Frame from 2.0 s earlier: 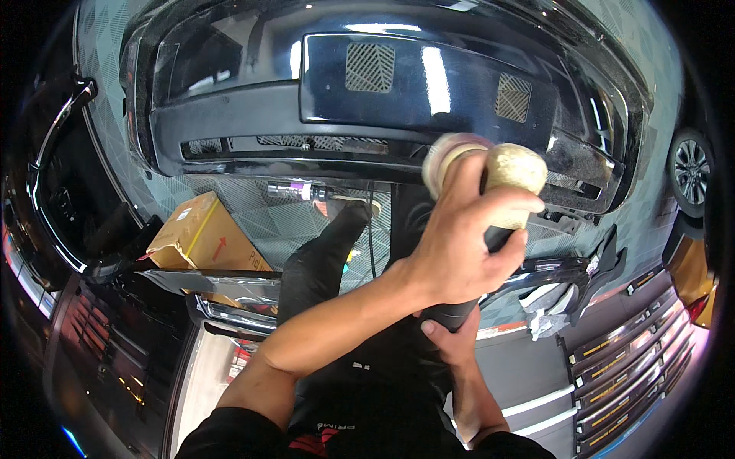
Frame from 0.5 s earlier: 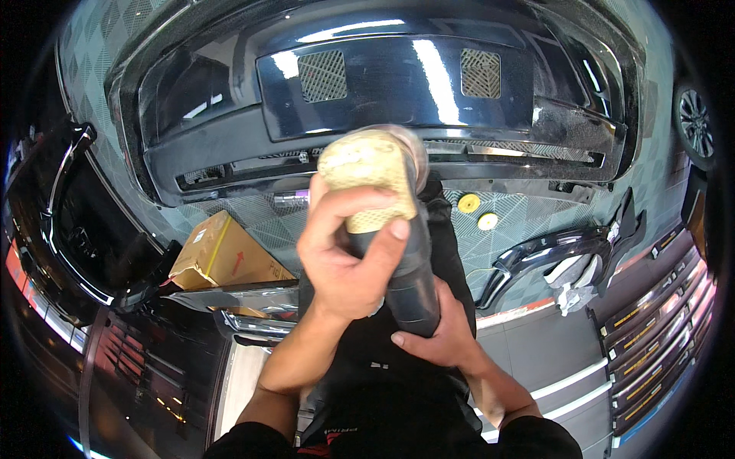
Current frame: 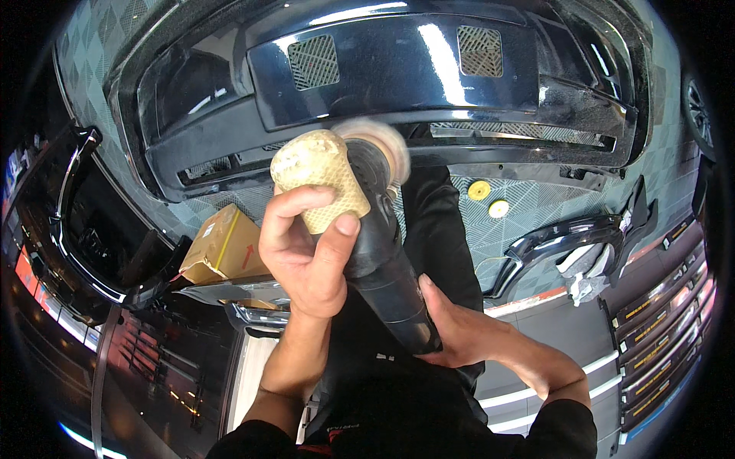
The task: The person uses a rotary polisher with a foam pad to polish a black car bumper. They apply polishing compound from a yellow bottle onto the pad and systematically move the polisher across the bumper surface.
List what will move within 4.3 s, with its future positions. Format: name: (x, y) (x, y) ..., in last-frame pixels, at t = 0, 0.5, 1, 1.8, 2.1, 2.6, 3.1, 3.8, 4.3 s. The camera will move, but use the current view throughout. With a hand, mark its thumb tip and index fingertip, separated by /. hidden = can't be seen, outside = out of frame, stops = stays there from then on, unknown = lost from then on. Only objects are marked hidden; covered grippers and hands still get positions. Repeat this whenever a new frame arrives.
black rotary polisher with yellowish head: (365, 235) (380, 230) (430, 220) (339, 223) (326, 224) (389, 222) (418, 212) (363, 219) (365, 215)
left hand: (350, 222)/(324, 193) (381, 216)/(356, 186) (445, 210)/(438, 182) (321, 224)/(290, 209) (305, 225)/(278, 215) (397, 223)/(379, 211) (432, 226)/(425, 217) (349, 226)/(313, 217) (350, 228)/(305, 221)
right hand: (419, 357)/(416, 278) (415, 363)/(425, 276) (420, 342)/(462, 268) (388, 319)/(401, 255) (382, 317)/(391, 255) (397, 318)/(430, 255) (403, 316)/(443, 255) (403, 318)/(423, 251) (426, 313)/(440, 242)

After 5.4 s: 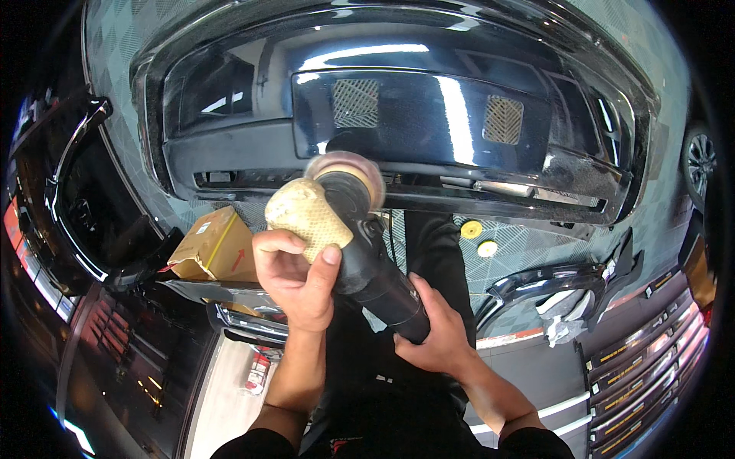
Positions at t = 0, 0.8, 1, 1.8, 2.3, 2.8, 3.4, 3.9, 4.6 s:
black rotary polisher with yellowish head: (354, 250) (525, 257) (542, 257) (516, 255) (464, 258) (523, 256) (426, 256) (421, 253) (556, 252)
left hand: (337, 252)/(296, 245) (552, 284)/(555, 266) (569, 279)/(576, 261) (541, 283)/(544, 262) (500, 281)/(498, 261) (548, 285)/(552, 263) (458, 279)/(437, 258) (447, 280)/(422, 257) (579, 276)/(590, 256)
right hand: (401, 337)/(416, 274) (470, 339)/(504, 299) (477, 340)/(508, 306) (460, 346)/(489, 307) (439, 348)/(474, 294) (459, 344)/(492, 306) (417, 344)/(447, 288) (417, 341)/(445, 287) (481, 331)/(512, 306)

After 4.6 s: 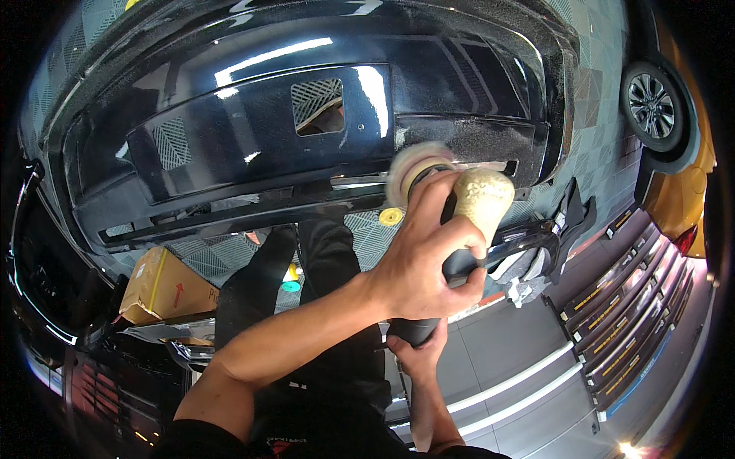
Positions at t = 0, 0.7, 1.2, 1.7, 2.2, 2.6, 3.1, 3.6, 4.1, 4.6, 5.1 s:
black rotary polisher with yellowish head: (450, 239) (471, 197) (473, 194) (465, 223) (476, 212) (508, 213) (461, 192) (529, 184) (541, 178) (527, 211) (535, 201)
left hand: (474, 268)/(477, 246) (500, 217)/(499, 188) (502, 215)/(500, 186) (496, 248)/(494, 226) (505, 247)/(518, 213) (536, 242)/(563, 192) (489, 230)/(513, 157) (547, 196)/(555, 127) (562, 178)/(571, 118) (533, 224)/(558, 167) (531, 219)/(574, 164)
right hand: (387, 333)/(422, 300) (409, 305)/(440, 269) (406, 304)/(438, 271) (405, 320)/(427, 291) (414, 316)/(433, 287) (453, 294)/(468, 271) (410, 292)/(453, 241) (470, 251)/(497, 218) (495, 234)/(510, 207) (477, 262)/(491, 236) (479, 252)/(498, 226)

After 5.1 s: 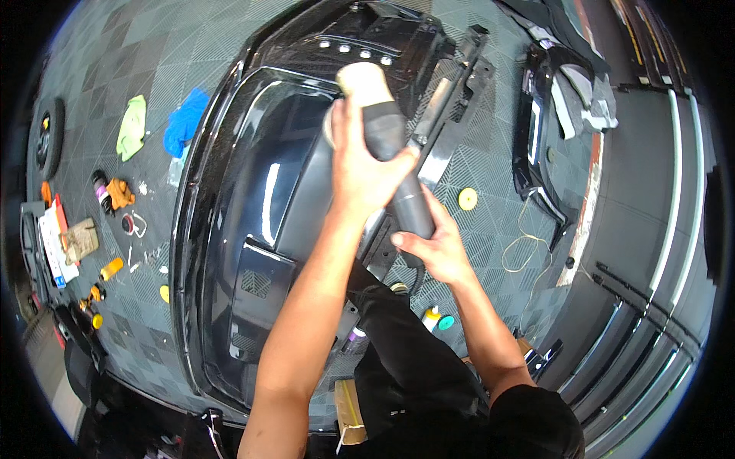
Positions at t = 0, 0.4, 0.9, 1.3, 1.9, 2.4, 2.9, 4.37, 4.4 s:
black rotary polisher with yellowish head: (386, 147) (375, 143) (422, 160) (372, 139) (423, 160) (435, 168) (382, 183) (383, 238) (385, 240)
left hand: (408, 154)/(351, 91) (398, 139)/(334, 80) (447, 162)/(392, 96) (397, 137)/(334, 81) (448, 166)/(395, 96) (460, 173)/(414, 105) (406, 206)/(345, 144) (413, 270)/(371, 250) (415, 274)/(376, 255)
right hand: (392, 239)/(413, 184) (387, 228)/(403, 174) (428, 242)/(441, 194) (382, 227)/(403, 170) (425, 241)/(437, 195) (438, 243)/(440, 211) (385, 281)/(403, 224) (420, 315)/(420, 268) (424, 318)/(422, 271)

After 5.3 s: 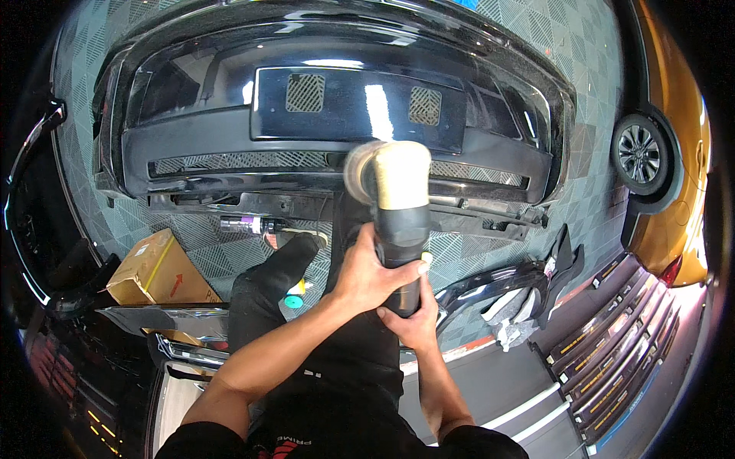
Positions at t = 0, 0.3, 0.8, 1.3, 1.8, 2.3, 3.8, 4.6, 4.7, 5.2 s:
black rotary polisher with yellowish head: (400, 220) (327, 209) (212, 188) (232, 188) (234, 187) (250, 190) (248, 182) (267, 161) (263, 156) (201, 143)
left hand: (419, 266)/(391, 230) (357, 250)/(333, 217) (225, 207)/(228, 192) (240, 214)/(254, 198) (249, 215)/(252, 201) (262, 220)/(258, 204) (257, 208)/(259, 194) (263, 195)/(261, 178) (258, 192)/(260, 173) (180, 180)/(210, 152)
right hand: (380, 308)/(411, 260) (340, 303)/(365, 242) (251, 289)/(265, 213) (254, 297)/(277, 230) (254, 303)/(275, 233) (257, 303)/(277, 235) (258, 290)/(282, 224) (282, 276)/(291, 224) (282, 271)/(290, 219) (232, 220)/(265, 183)

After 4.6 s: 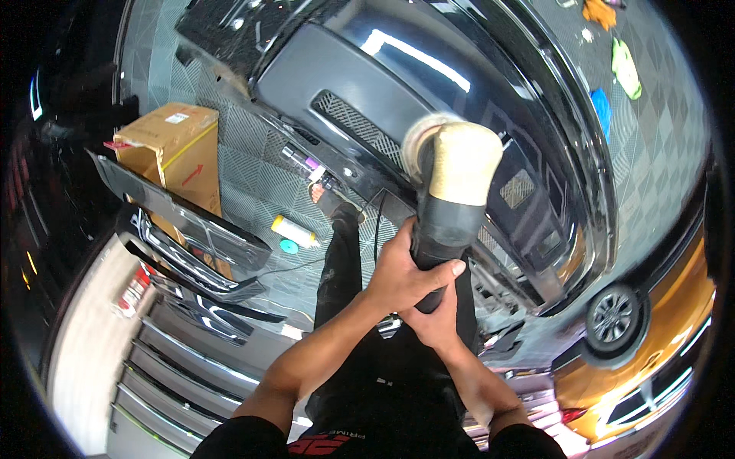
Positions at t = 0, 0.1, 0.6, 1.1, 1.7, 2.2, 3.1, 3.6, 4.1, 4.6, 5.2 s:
black rotary polisher with yellowish head: (450, 209) (453, 205) (421, 153) (369, 99) (371, 78) (381, 49) (336, 103) (380, 73) (345, 99) (310, 130) (277, 161)
left hand: (458, 264)/(439, 221) (458, 261)/(440, 216) (413, 208)/(418, 165) (341, 113)/(386, 101) (351, 65)/(388, 64) (374, 25)/(395, 42) (335, 130)/(357, 109) (389, 89)/(393, 77) (337, 122)/(362, 98) (289, 155)/(296, 120) (252, 169)/(266, 148)
right hand: (396, 301)/(421, 260) (401, 299)/(424, 257) (418, 263)/(431, 220) (400, 206)/(397, 195) (438, 156)/(399, 168) (466, 102)/(415, 133) (383, 200)/(395, 178) (435, 161)/(426, 150) (389, 194)/(398, 172) (352, 233)/(381, 194) (327, 250)/(354, 193)

